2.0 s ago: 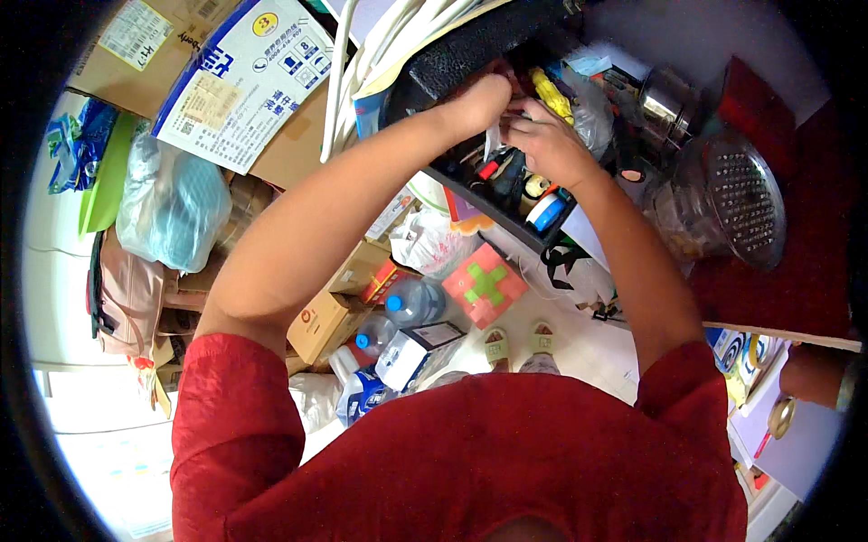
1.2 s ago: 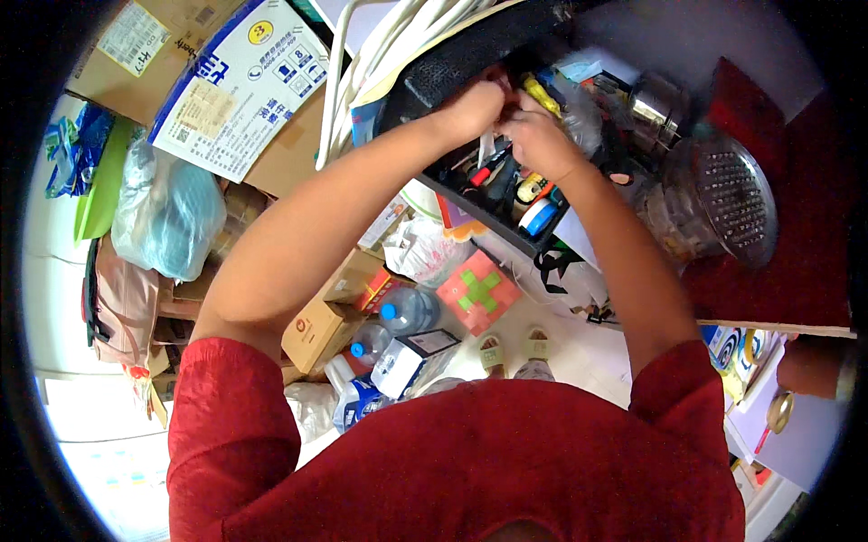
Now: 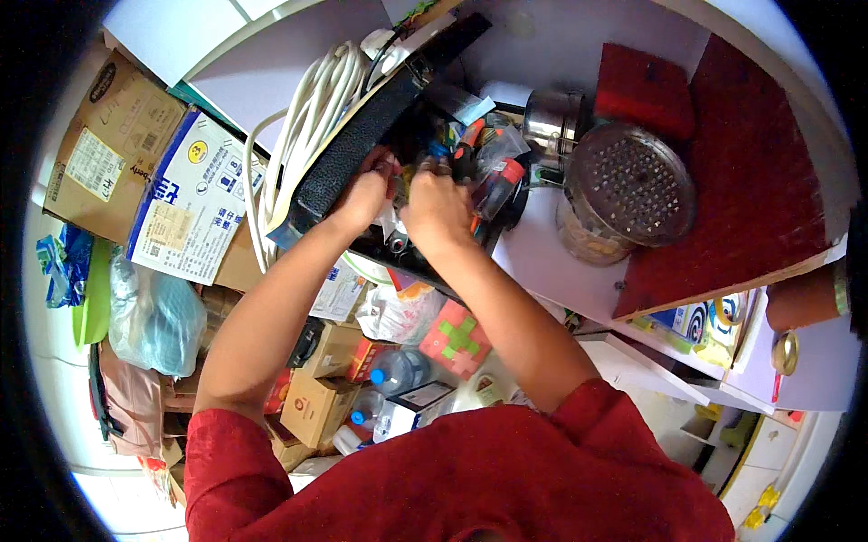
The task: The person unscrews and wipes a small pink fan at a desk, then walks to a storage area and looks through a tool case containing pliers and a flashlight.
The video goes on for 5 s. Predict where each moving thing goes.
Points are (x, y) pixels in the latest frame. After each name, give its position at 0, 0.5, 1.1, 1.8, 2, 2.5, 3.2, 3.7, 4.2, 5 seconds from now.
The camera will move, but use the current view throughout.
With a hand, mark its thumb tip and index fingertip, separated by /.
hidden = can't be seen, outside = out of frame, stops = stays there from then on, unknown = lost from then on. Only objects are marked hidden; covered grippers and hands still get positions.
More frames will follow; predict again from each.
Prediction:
crumpled white tissue: (387, 217) (382, 223) (405, 229) (409, 229) (406, 233) (409, 230) (409, 235) (407, 236) (407, 231) (414, 235)
clear container with red cap: (499, 187) (499, 187) (499, 187) (492, 189) (480, 192) (455, 200) (451, 238) stops
clear plastic bag of parts: (499, 149) (499, 149) (499, 149) (488, 162) (490, 160) (494, 155) (486, 167) (472, 153) (502, 153) (494, 174)
left hand: (389, 149)/(399, 161) (387, 143)/(402, 161) (410, 166)/(414, 178) (410, 168)/(417, 180) (404, 181)/(406, 181) (409, 183)/(407, 183) (414, 187)/(413, 181) (417, 185)/(413, 183) (414, 176)/(409, 177) (421, 185)/(421, 183)
right hand: (411, 204)/(428, 178) (381, 188)/(394, 148) (433, 176)/(453, 163) (498, 157)/(513, 149) (438, 176)/(440, 168) (453, 224)/(476, 180) (504, 177)/(501, 170) (444, 206)/(425, 185) (460, 177)/(464, 174) (492, 198)/(503, 183)

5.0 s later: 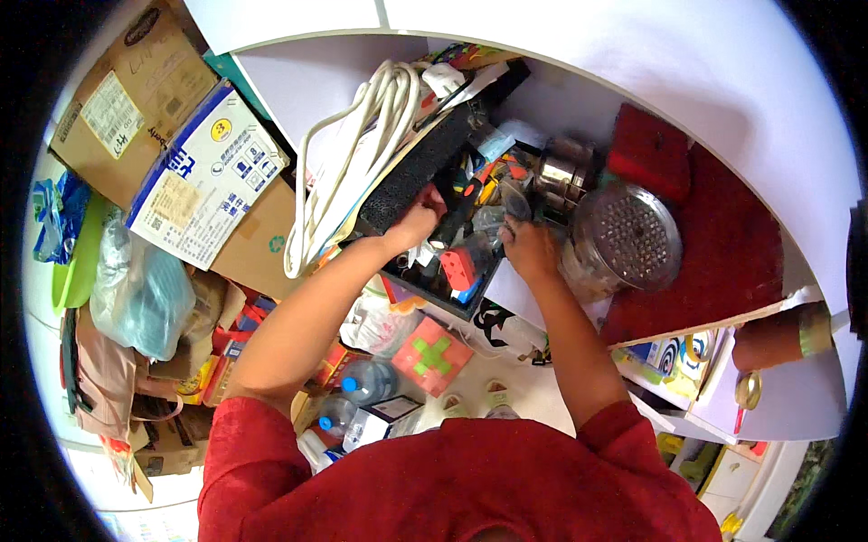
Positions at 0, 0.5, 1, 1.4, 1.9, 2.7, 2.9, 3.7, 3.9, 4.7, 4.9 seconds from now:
black tool case: (448, 210) (449, 207) (476, 229) (482, 252) (502, 252) stops
coiled white extension cable: (359, 149) (359, 149) (359, 149) (359, 149) (359, 149) (371, 207) (370, 211) (377, 222) (373, 220) (373, 226) (375, 229)
crumpled white tissue: (422, 252) (421, 257) (463, 318) (472, 334) (377, 375) hidden hidden hidden hidden hidden hidden
left hand: (435, 206)/(436, 204) (447, 224)/(447, 217) (506, 313)/(514, 310) (514, 312)/(528, 312) (401, 325)/(407, 327) (443, 242)/(410, 217) (445, 243)/(419, 226) (307, 227)/(318, 239) (303, 222)/(311, 229) (325, 248)/(325, 233) (320, 245)/(318, 235)
right hand: (500, 228)/(510, 216) (510, 234)/(523, 224) (474, 183)/(518, 166) (482, 214)/(519, 173) (507, 209)/(513, 203) (434, 147)/(439, 151) (431, 150)/(432, 155) (430, 156)/(435, 161) (426, 156)/(430, 158) (436, 179)/(429, 163) (432, 188)/(419, 165)

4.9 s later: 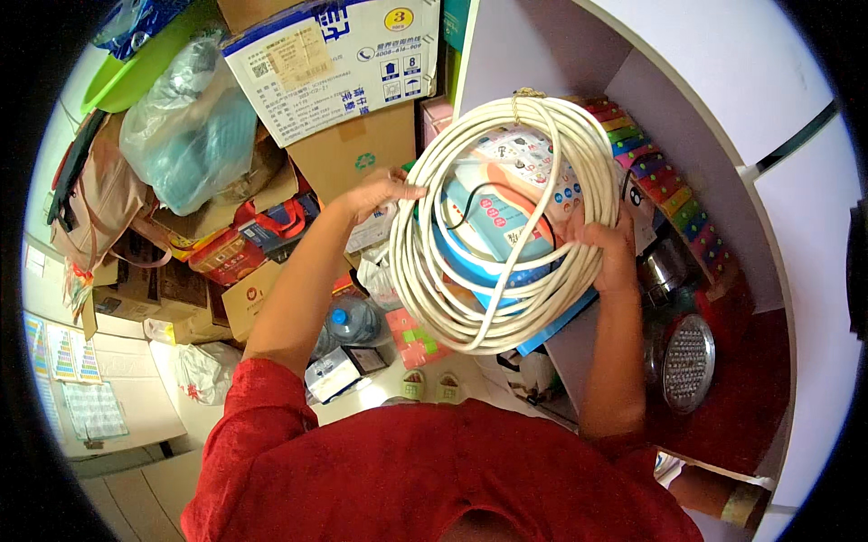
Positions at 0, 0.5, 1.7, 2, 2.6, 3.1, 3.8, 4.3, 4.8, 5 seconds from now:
coiled white extension cable: (505, 224) (496, 227) (314, 432) (332, 433) (332, 428) (332, 413) (356, 429) (344, 425) (304, 440) (348, 414)
green glue gun with black cord: hidden hidden (294, 366) (312, 352) (304, 353) (311, 334) (448, 217) (388, 225) (234, 305) (290, 327)
left hand: (421, 192)/(416, 177) (429, 196)/(415, 192) (304, 381)/(299, 366) (323, 366)/(323, 357) (315, 369)/(315, 360) (323, 358)/(325, 339) (462, 335)/(463, 239) (412, 326)/(400, 227) (243, 362)/(247, 339) (311, 362)/(302, 350)
right hand: (584, 229)/(579, 196) (556, 234)/(555, 212) (377, 499)/(369, 460) (384, 517)/(371, 482) (599, 184)/(610, 185) (609, 164)/(599, 150) (710, 162)/(696, 152) (523, 330)/(529, 312) (354, 508)/(322, 494) (388, 440)/(370, 419)

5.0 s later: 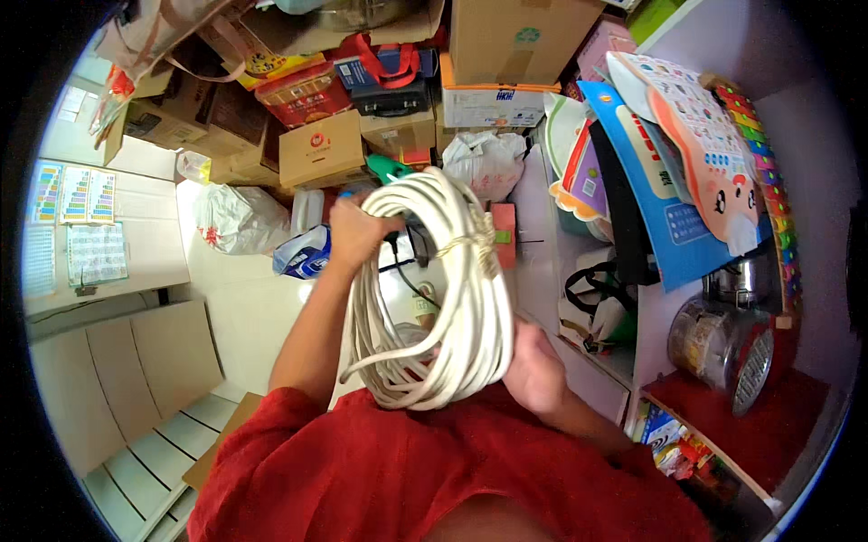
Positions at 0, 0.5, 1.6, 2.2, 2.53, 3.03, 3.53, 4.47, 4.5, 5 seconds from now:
coiled white extension cable: (427, 291) (491, 261) (492, 234) (488, 244) stops
green glue gun with black cord: (389, 168) (457, 212) (474, 197) hidden hidden hidden hidden hidden hidden hidden
rainbow toy xylophone: (766, 183) (766, 183) (766, 183) (766, 183) (762, 195) (768, 164) (694, 141) (674, 161) (674, 161) (674, 169)
stack of children's learning charts: (678, 163) (678, 163) (678, 163) (678, 163) (665, 168) (657, 168) (650, 172) (648, 184) (650, 185) (641, 184)
crumpled white tissue: hidden hidden hidden hidden (625, 144) (623, 139) (605, 158) (552, 168) (555, 171) hidden
left hand: (400, 216)/(389, 201) (470, 237)/(457, 230) (464, 223)/(463, 219) (679, 186)/(653, 169) (660, 100)/(647, 126) (654, 119)/(647, 126) (631, 121)/(636, 124) (581, 103)/(572, 133) (587, 108)/(577, 135) (612, 147)/(606, 135)
right hand: (503, 336)/(476, 303) (518, 273)/(519, 260) (512, 247)/(522, 230) (733, 282)/(738, 274) (783, 240)/(761, 225) (802, 203)/(792, 197) (785, 173)/(768, 162) (738, 227)/(736, 242) (741, 226)/(736, 242) (751, 212)/(753, 224)

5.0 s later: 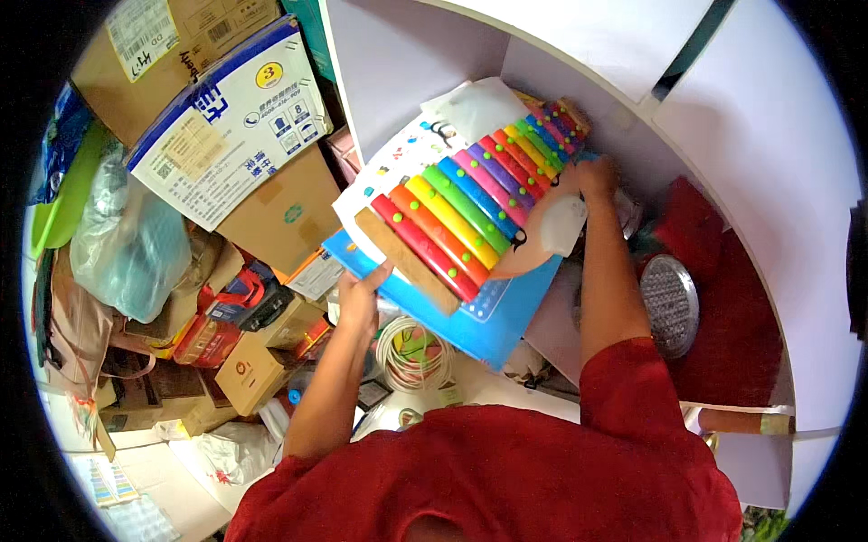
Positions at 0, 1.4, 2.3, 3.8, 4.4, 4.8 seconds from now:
rainbow toy xylophone: (475, 201) (457, 222) (427, 238) (407, 263) (396, 290) (411, 326)
stack of children's learning charts: (461, 237) (433, 257) (436, 282) (374, 242) (377, 273) (394, 312)
left hand: (387, 261)/(383, 250) (316, 270)/(341, 264) (321, 291)/(318, 273) (326, 292)/(312, 263) (335, 292)/(328, 267) (367, 310)/(362, 289)
right hand: (574, 155)/(588, 159) (579, 154)/(575, 156) (555, 171)/(547, 167) (509, 221)/(503, 211) (447, 268)/(444, 267) (451, 332)/(448, 332)

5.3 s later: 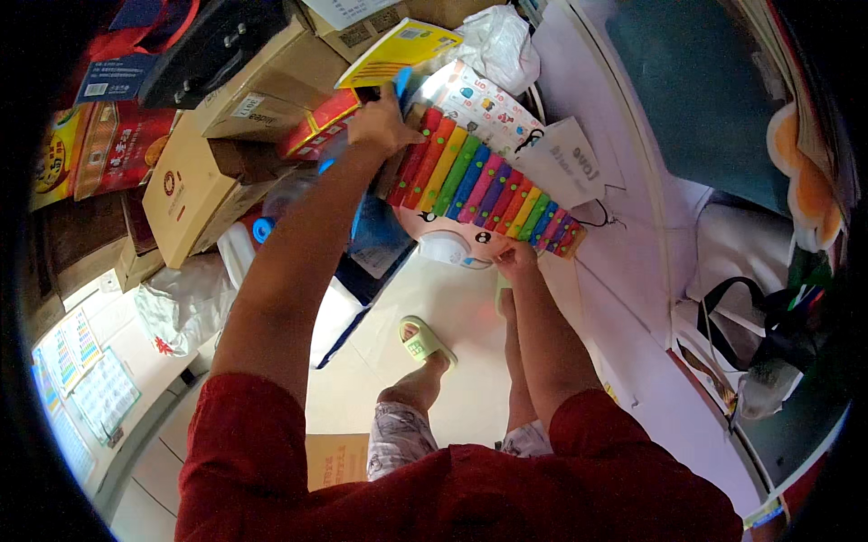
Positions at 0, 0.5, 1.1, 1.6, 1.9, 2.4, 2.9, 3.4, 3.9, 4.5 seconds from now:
rainbow toy xylophone: (481, 187) (514, 246) stops
left hand: (417, 135)/(385, 93) (393, 89)/(372, 89) unknown
right hand: (506, 233)/(505, 231) (524, 244)/(524, 240) unknown

